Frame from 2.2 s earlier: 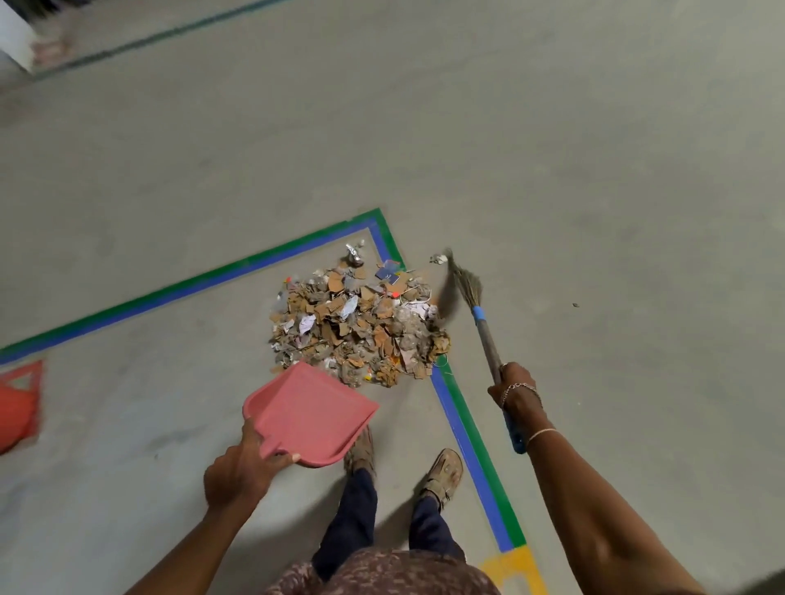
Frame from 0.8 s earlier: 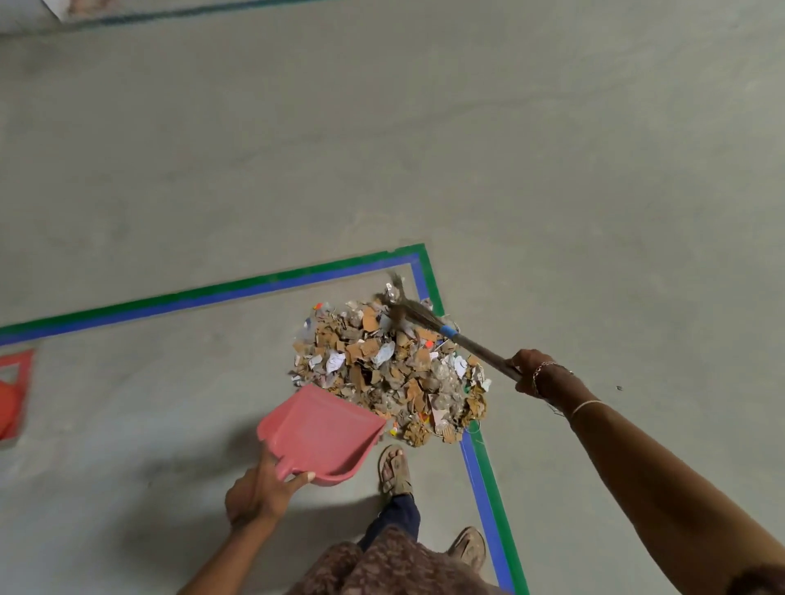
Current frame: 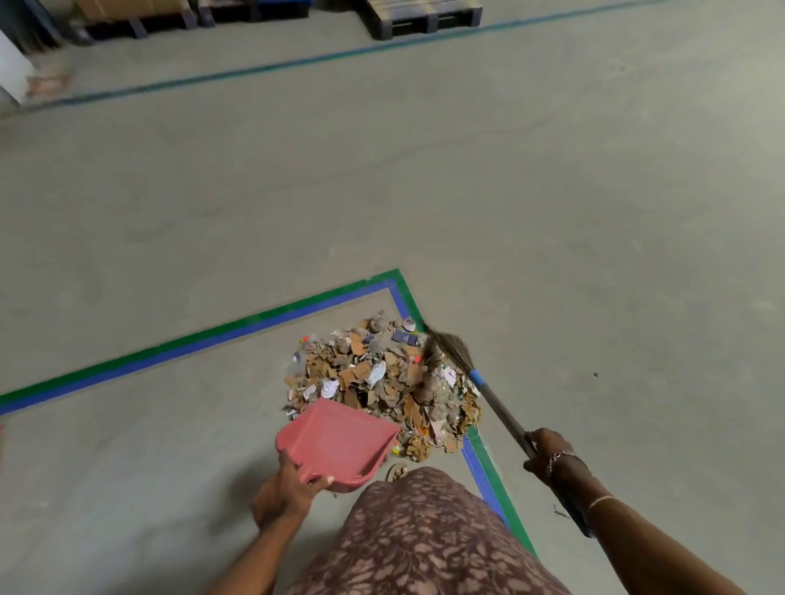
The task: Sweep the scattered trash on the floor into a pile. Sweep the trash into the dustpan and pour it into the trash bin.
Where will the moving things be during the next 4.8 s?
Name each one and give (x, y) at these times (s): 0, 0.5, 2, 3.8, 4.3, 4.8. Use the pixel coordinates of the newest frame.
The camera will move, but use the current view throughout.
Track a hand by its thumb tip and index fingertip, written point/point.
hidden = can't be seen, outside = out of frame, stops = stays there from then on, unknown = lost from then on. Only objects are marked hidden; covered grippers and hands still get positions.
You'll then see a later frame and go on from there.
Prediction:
pink plastic dustpan: (336, 444) (278, 544) outside (252, 472) (268, 461) (265, 464)
grass broom with blue and grey handle: (476, 378) (458, 477) (266, 547) (343, 549) (323, 557) (343, 573)
pile of cardboard, paper and plastic scraps: (381, 383) (378, 434) (241, 485) (331, 411) (324, 416) (334, 410)
bunch of crumpled plastic and paper scraps: hidden hidden hidden (314, 439) (293, 448) (284, 452)
left hand: (335, 475)/(288, 452) (271, 591)/(218, 561) outside (235, 490)/(225, 460) (254, 477)/(245, 445) (246, 474)/(242, 457)
right hand: (525, 466)/(525, 445) outside outside outside outside outside

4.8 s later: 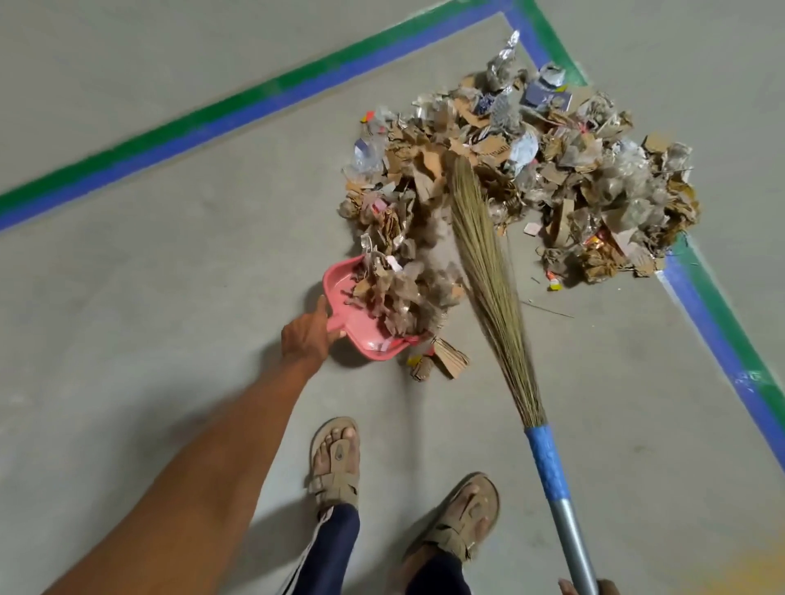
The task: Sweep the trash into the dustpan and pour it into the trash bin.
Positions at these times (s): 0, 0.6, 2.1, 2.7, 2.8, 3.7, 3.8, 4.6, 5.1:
pink plastic dustpan: (368, 312) (373, 310) (375, 168) (175, 42) (128, 14) outside hidden hidden hidden
grass broom with blue and grey handle: (547, 461) (508, 393) (768, 542) outside outside outside hidden hidden hidden
bunch of crumpled plastic and paper scraps: (402, 288) (401, 297) (415, 198) (319, 133) (282, 116) (116, 43) outside hidden hidden
left hand: (340, 330)/(323, 303) (348, 321)/(332, 289) (308, 215)/(259, 137) (9, 145)/outside outside unknown
right hand: outside (549, 478)/(552, 432) outside outside outside unknown

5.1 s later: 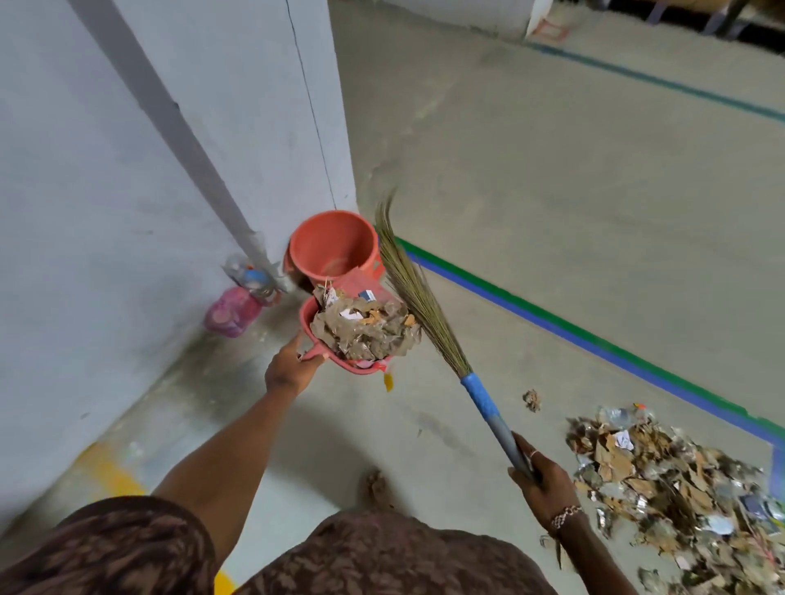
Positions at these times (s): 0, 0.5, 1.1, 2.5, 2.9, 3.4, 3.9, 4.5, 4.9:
pink plastic dustpan: (352, 321) (295, 274) (293, 221) (308, 239) (306, 233) (307, 228) (307, 218) (341, 214) (403, 228)
grass broom with blue and grey handle: (480, 396) (401, 320) (380, 257) (345, 244) (347, 239) (359, 266) (368, 269) (406, 262) (441, 291)
bunch of crumpled plastic and paper scraps: (363, 326) (315, 293) (310, 254) (326, 262) (326, 263) (340, 257) stops
left hand: (331, 354)/(308, 330) (277, 297)/(250, 281) (282, 242)/(264, 226) (292, 236)/(289, 241) (292, 232)/(284, 235) (292, 227)/(282, 227) (297, 227)/(285, 216) (318, 223)/(317, 200) (379, 226)/(382, 208)
right hand: (514, 477)/(514, 438) (428, 379)/(430, 350) (400, 297)/(403, 280) (352, 268)/(359, 257) (352, 267)/(359, 250) (364, 299)/(369, 273) (380, 303)/(387, 281) (393, 303)/(410, 291) (413, 325)/(435, 324)

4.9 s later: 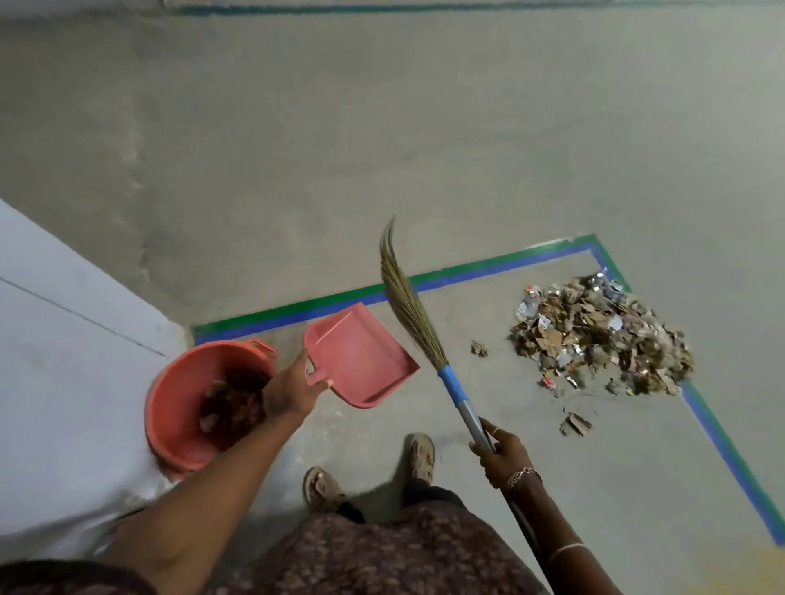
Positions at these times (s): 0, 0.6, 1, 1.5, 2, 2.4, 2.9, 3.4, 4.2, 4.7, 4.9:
pink plastic dustpan: (358, 356) (463, 357) (504, 349) (526, 336) (524, 334) (572, 351) (619, 386) (626, 375) (612, 347) (567, 360) (542, 354)
grass broom with blue and grey handle: (453, 385) (543, 423) (568, 423) (617, 420) (586, 410) (643, 459) (659, 514) (678, 451) (729, 411) (697, 390) (668, 386)
pile of cardboard, paper and plastic scraps: (601, 337) (601, 337) (601, 337) (655, 317) (663, 315) (690, 322) (721, 341) (694, 342) (649, 331) stops
left hand: (336, 379)/(310, 351) (440, 364)/(421, 328) (486, 355)/(466, 324) (510, 342)/(489, 315) (509, 333)/(491, 308) (557, 351)/(537, 323) (605, 386)/(583, 353) (615, 377)/(592, 344) (599, 348)/(582, 325) (558, 370)/(545, 353) (533, 365)/(521, 351)
right hand: (474, 448)/(480, 421) (560, 466)/(557, 457) (581, 457)/(582, 450) (630, 461)/(633, 452) (591, 437)/(589, 435) (656, 510)/(659, 502) (653, 536)/(650, 539) (675, 481)/(673, 480) (735, 458)/(748, 461) (717, 417)/(717, 415) (682, 411)/(684, 407)

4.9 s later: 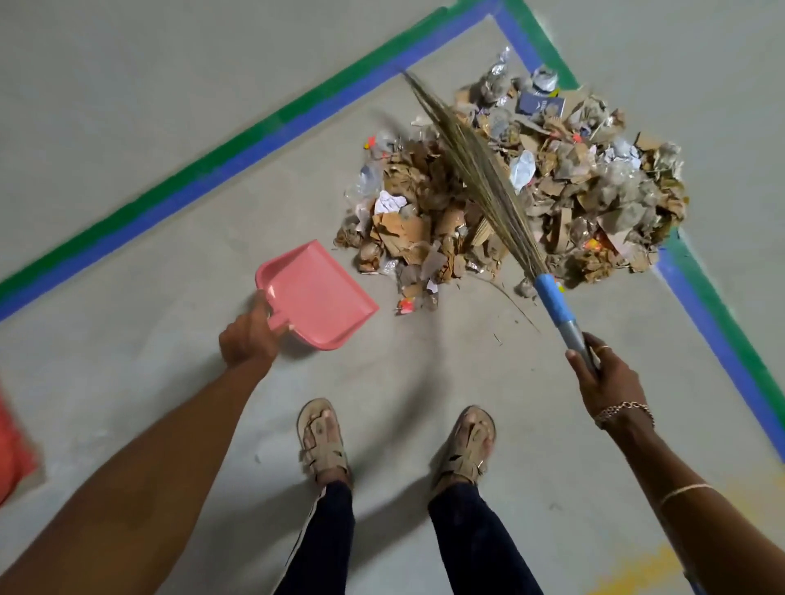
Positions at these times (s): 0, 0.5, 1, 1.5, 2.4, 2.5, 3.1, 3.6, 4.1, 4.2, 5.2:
pink plastic dustpan: (314, 294) (327, 271) (332, 266) (338, 267) (341, 269) (341, 270) (318, 269) (209, 278) outside outside outside
grass broom with blue and grey handle: (553, 299) (503, 313) (456, 360) (485, 341) (475, 361) (467, 364) (482, 381) (543, 413) outside outside outside
pile of cardboard, paper and plastic scraps: (515, 190) (498, 196) (499, 194) (507, 191) (533, 185) stops
bunch of cardboard scraps with white paper: (402, 223) (389, 233) (351, 258) (363, 257) (357, 263) (356, 263) (337, 257) (254, 244) outside outside outside
left hand: (288, 326)/(263, 304) (302, 293)/(280, 277) (311, 289)/(294, 267) (318, 291)/(300, 276) (325, 293)/(307, 275) (329, 293)/(309, 275) (306, 302)/(272, 283) (191, 347)/(142, 323) outside outside outside
right hand: (571, 354)/(584, 337) (514, 361)/(526, 343) (479, 409)/(481, 385) (497, 386)/(507, 369) (493, 409)/(501, 388) (486, 413)/(493, 392) (507, 449)/(512, 420) (608, 542)/(602, 480) outside outside outside

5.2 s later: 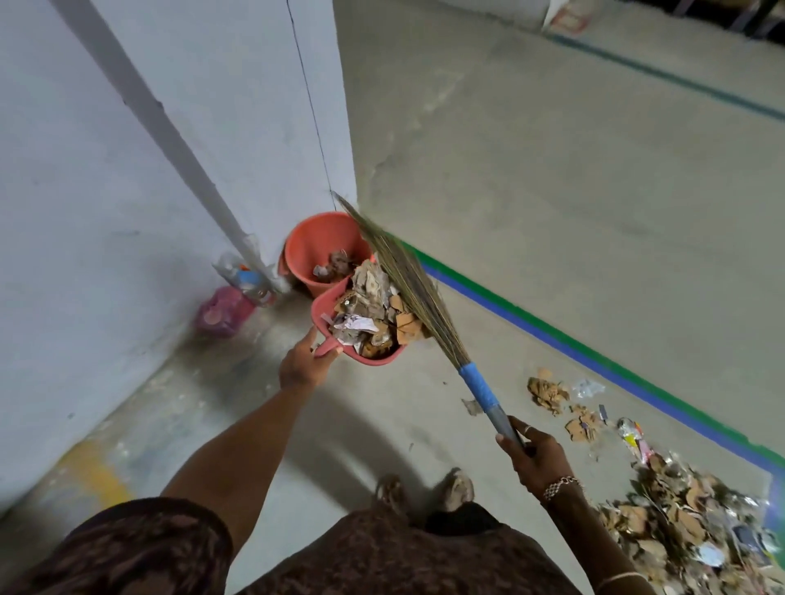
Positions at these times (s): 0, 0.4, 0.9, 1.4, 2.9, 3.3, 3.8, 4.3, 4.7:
pink plastic dustpan: (358, 318) (334, 269) (310, 226) (301, 221) (303, 226) (302, 223) (296, 203) (339, 201) (374, 270)
grass broom with blue and grey handle: (478, 388) (442, 315) (413, 253) (380, 245) (352, 261) (358, 257) (367, 256) (395, 270) (418, 339)
bunch of cardboard scraps with white paper: (374, 313) (346, 270) (321, 234) (315, 233) (338, 241) stops
left hand: (343, 346)/(319, 327) (320, 293)/(303, 281) (302, 250)/(284, 241) (294, 234)/(278, 229) (294, 235)/(280, 231) (290, 227)/(275, 220) (283, 205)/(272, 191) (309, 206)/(307, 183) (349, 264)/(356, 240)
right hand: (501, 438)/(505, 417) (463, 352)/(466, 338) (434, 279)/(437, 271) (393, 266)/(397, 262) (359, 281)/(367, 277) (362, 280)/(369, 277) (366, 284)/(370, 280) (383, 298)/(391, 297) (401, 362)/(407, 367)

